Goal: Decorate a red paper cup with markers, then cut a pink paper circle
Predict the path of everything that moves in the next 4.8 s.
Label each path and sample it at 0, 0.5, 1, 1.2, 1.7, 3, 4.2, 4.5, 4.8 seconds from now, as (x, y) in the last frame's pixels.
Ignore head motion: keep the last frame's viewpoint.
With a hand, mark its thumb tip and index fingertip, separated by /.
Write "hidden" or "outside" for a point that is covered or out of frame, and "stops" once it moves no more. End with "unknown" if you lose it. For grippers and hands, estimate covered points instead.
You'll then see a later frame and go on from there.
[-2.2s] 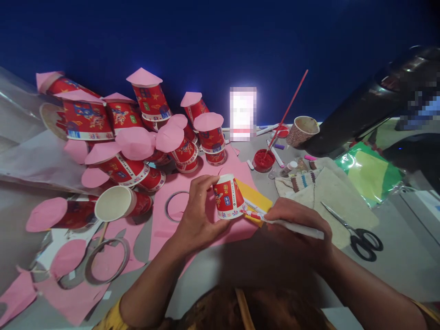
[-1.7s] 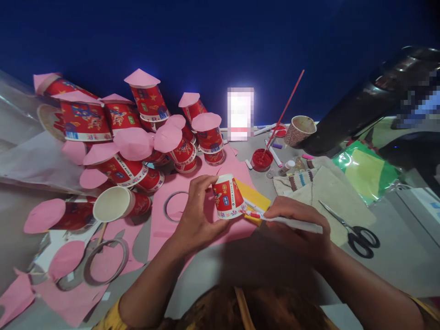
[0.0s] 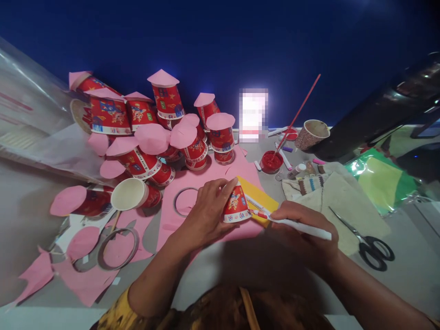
white acrylic marker with red tip: (290, 224) (286, 233) (283, 233) (283, 231) (286, 233) (291, 231) (279, 242) stops
left hand: (239, 220)/(239, 179) (246, 232)/(240, 180) (246, 232)/(242, 182) (247, 233)/(242, 182) (247, 233)/(241, 183) (247, 229)/(244, 184) (244, 224)/(244, 185) (245, 225)/(244, 185) (250, 227)/(245, 186)
right hand: (276, 223)/(270, 222) (271, 232)/(268, 231) (269, 231)/(266, 233) (269, 230)/(266, 232) (270, 232)/(267, 233) (275, 228)/(274, 229) (267, 243)/(262, 247) stops

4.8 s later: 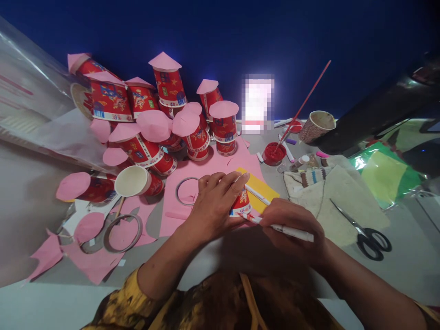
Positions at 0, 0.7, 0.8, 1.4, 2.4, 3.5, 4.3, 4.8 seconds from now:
red printed paper cup: (239, 200) (238, 198) (238, 197) (241, 187) (242, 190) (241, 190) (243, 191) (244, 193)
white acrylic marker with red tip: (278, 228) (288, 224) (293, 220) (313, 211) (302, 215) (312, 211) (311, 212) (316, 210)
left hand: (250, 216)/(247, 176) (251, 216)/(245, 175) (249, 215)/(244, 173) (247, 203)/(234, 160) (244, 204)/(239, 162) (244, 203)/(236, 163) (246, 204)/(236, 165) (245, 207)/(236, 165)
right hand: (267, 228)/(262, 230) (275, 224)/(271, 225) (278, 221)/(275, 221) (295, 209)/(295, 208) (285, 214)/(285, 216) (299, 209)/(296, 213) (297, 210)/(295, 213) (303, 209)/(298, 212)

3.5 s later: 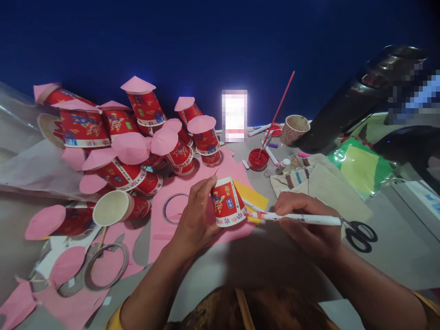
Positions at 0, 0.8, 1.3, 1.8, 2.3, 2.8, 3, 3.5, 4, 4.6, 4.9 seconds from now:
red printed paper cup: (228, 203) (229, 204) (230, 205) (229, 204) (228, 204) (225, 202) (236, 210) (238, 213) (227, 202) stops
white acrylic marker with red tip: (293, 218) (293, 218) (296, 217) (297, 217) (301, 213) (297, 197) (271, 197) (264, 197) (290, 231) (278, 229) (279, 230)
left hand: (233, 215)/(218, 177) (235, 216)/(218, 179) (235, 219)/(218, 179) (232, 218)/(217, 180) (236, 220)/(214, 179) (241, 231)/(211, 182) (251, 247)/(221, 187) (241, 239)/(234, 184) (238, 222)/(223, 180) (237, 224)/(228, 184) (236, 224)/(227, 184)
right hand: (281, 217)/(279, 221) (279, 218)/(278, 222) (284, 217)/(281, 220) (283, 216)/(282, 221) (288, 209)/(287, 212) (280, 206)/(272, 188) (256, 253)/(252, 185) (248, 242)/(246, 188) (272, 232)/(265, 228) (264, 232)/(259, 233) (263, 231)/(259, 233)

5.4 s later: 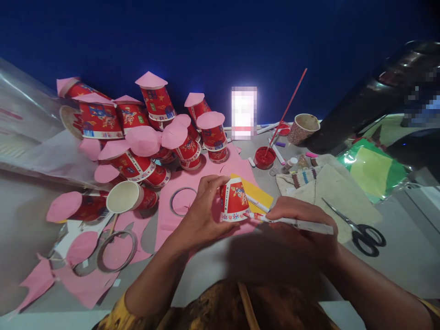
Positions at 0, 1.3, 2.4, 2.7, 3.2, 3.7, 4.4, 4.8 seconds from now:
white acrylic marker with red tip: (289, 223) (290, 222) (297, 214) (300, 204) (295, 216) (293, 220) (299, 215) (314, 152)
left hand: (244, 220)/(234, 180) (246, 224)/(234, 181) (240, 219)/(229, 178) (231, 212)/(223, 174) (233, 212)/(223, 175) (231, 213)/(223, 175) (229, 212)/(222, 174) (231, 206)/(218, 175)
right hand: (271, 224)/(267, 223) (274, 224)/(269, 225) (281, 212)/(280, 210) (285, 202)/(284, 204) (277, 216)/(277, 218) (276, 220)/(275, 222) (282, 214)/(281, 216) (300, 151)/(297, 156)

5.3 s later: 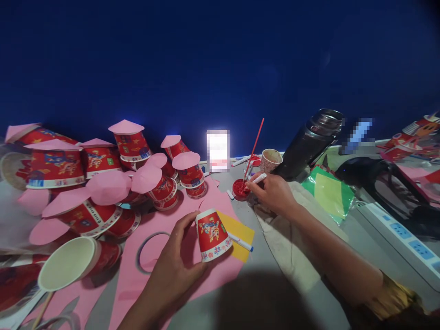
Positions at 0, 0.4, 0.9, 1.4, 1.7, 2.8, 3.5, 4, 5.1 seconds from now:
white acrylic marker with red tip: (255, 182) (254, 182) (255, 184) (256, 184) (270, 179) (261, 234) (264, 235) (265, 235) (271, 233)
left hand: (217, 247)/(198, 216) (214, 249)/(198, 216) (215, 248)/(198, 216) (214, 248)/(197, 216) (212, 251)/(197, 216) (212, 259)/(200, 216) (215, 257)/(201, 216) (216, 257)/(201, 216) (210, 256)/(196, 215)
right hand: (248, 182)/(250, 186) (247, 183)/(250, 187) (247, 185)/(248, 186) (246, 185)/(247, 185) (259, 182)/(261, 183) (252, 241)/(253, 240) (255, 241)/(254, 240) (256, 244)/(255, 242) (260, 239)/(261, 237)

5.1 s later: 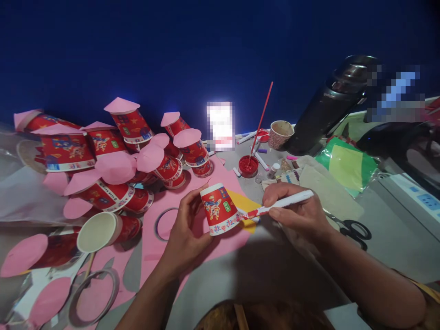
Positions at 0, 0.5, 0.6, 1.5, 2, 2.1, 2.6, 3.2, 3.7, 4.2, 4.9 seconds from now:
red printed paper cup: (219, 209) (220, 210) (219, 210) (221, 211) (221, 211) (221, 211) (210, 206) (220, 215) (235, 222) (232, 243) (212, 226)
white acrylic marker with red tip: (276, 205) (276, 207) (276, 208) (277, 207) (276, 209) (278, 208) (279, 195) (282, 194) (264, 206) (253, 220) (279, 229)
left hand: (217, 227)/(202, 191) (219, 227)/(202, 192) (218, 228)/(202, 192) (220, 230)/(204, 192) (219, 230)/(204, 192) (219, 231)/(203, 193) (216, 232)/(196, 190) (235, 260)/(204, 193) (241, 280)/(216, 189) (234, 282)/(225, 212) (221, 242)/(207, 199)
right hand: (265, 211)/(266, 209) (263, 214)/(263, 211) (263, 214)/(264, 212) (265, 213)/(265, 212) (266, 217)/(265, 214) (266, 215)/(265, 213) (272, 199)/(270, 194) (269, 224)/(257, 187) (249, 259)/(246, 191) (245, 280)/(233, 213) (276, 238)/(256, 220)

